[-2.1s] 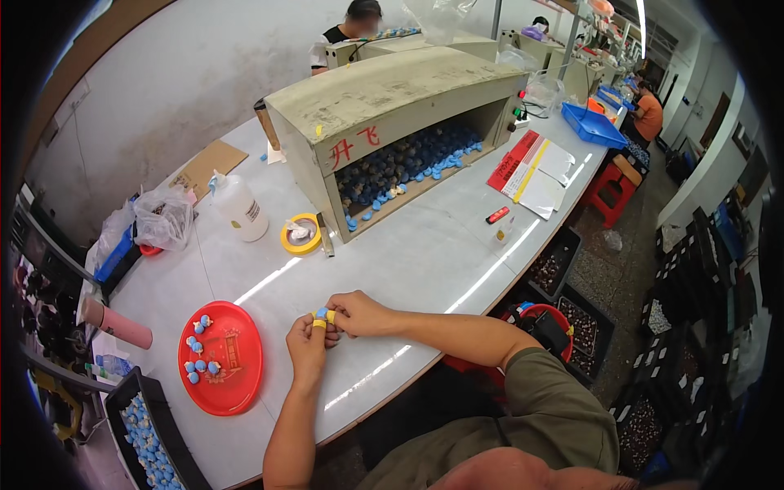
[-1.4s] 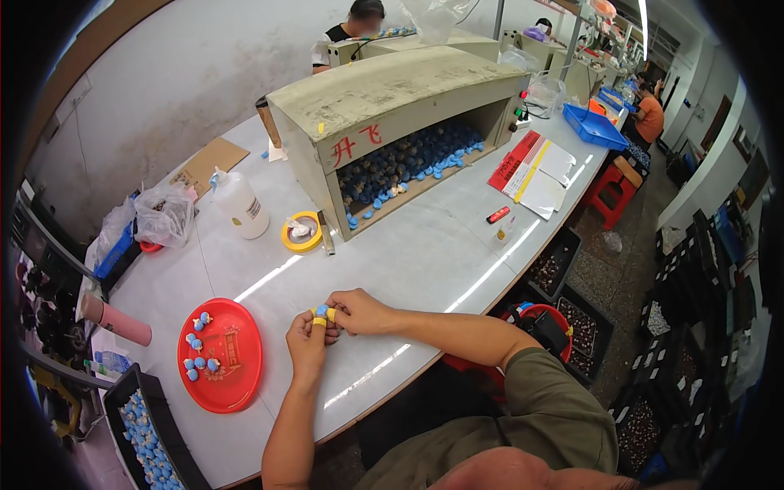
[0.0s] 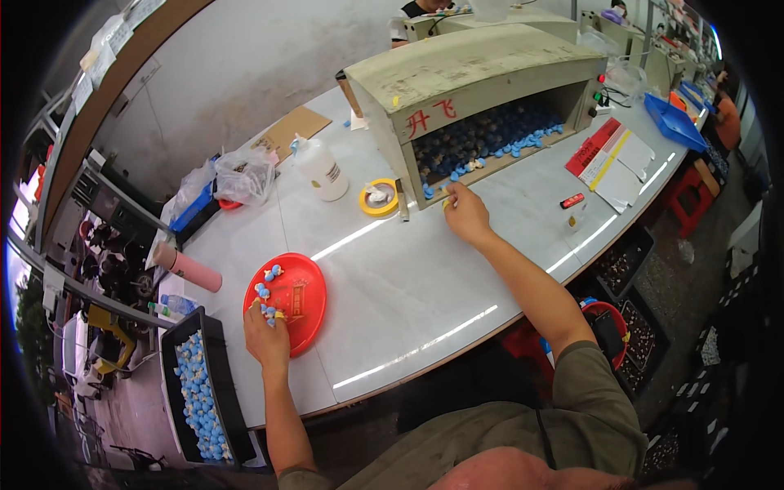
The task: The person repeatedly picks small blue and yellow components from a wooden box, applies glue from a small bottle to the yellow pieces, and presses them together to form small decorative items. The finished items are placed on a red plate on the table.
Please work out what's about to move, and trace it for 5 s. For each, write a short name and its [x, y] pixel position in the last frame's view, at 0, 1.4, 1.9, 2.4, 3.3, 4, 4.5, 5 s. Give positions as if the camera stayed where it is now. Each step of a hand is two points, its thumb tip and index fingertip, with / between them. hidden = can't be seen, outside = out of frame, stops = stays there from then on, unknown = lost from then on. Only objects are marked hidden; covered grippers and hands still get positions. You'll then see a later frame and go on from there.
blue and white toy figure: [447, 192] [399, 276] [407, 286] [410, 292] [417, 301] [418, 301] [415, 296] [415, 295]
small clear glue bottle: [575, 219] [575, 219] [587, 221] [459, 268] [452, 298] [447, 304] stops
left hand: [276, 313]/[260, 302] [401, 278]/[399, 270] [409, 286]/[410, 282] [417, 296]/[420, 287] [427, 307]/[430, 297] [427, 307]/[430, 297] [424, 302]/[424, 293] [423, 300]/[425, 293]
right hand: [452, 203]/[450, 190] [408, 295]/[401, 267] [580, 223]/[601, 215] [453, 277]/[460, 258] [448, 301]/[448, 287] [443, 307]/[442, 295] stops

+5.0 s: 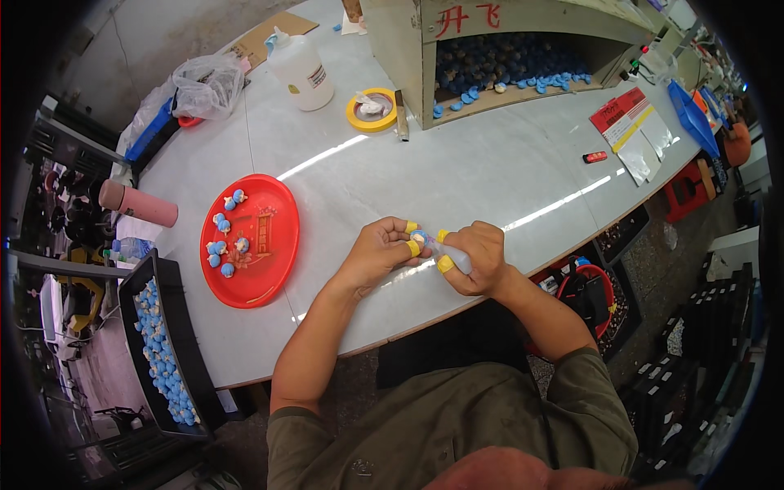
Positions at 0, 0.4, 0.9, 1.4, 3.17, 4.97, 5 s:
blue and white toy figure: [418, 238] [417, 238] [419, 239] [413, 233] [391, 204] stops
small clear glue bottle: [452, 256] [452, 256] [457, 253] [507, 206] [596, 185] stops
small blue plastic cap piece: [456, 105] [456, 105] [456, 105] [456, 105] [399, 196] stops
left hand: [420, 241]/[421, 231] [421, 242]/[422, 231] [421, 244]/[424, 232] [413, 236]/[415, 224] [394, 205]/[387, 197] [386, 198]/[393, 201] [386, 198]/[395, 203]
right hand: [446, 259]/[446, 243] [445, 256]/[446, 242] [448, 254]/[448, 239] [497, 212]/[506, 192] [404, 193]/[395, 185] [403, 204]/[404, 197] [402, 204]/[405, 198]

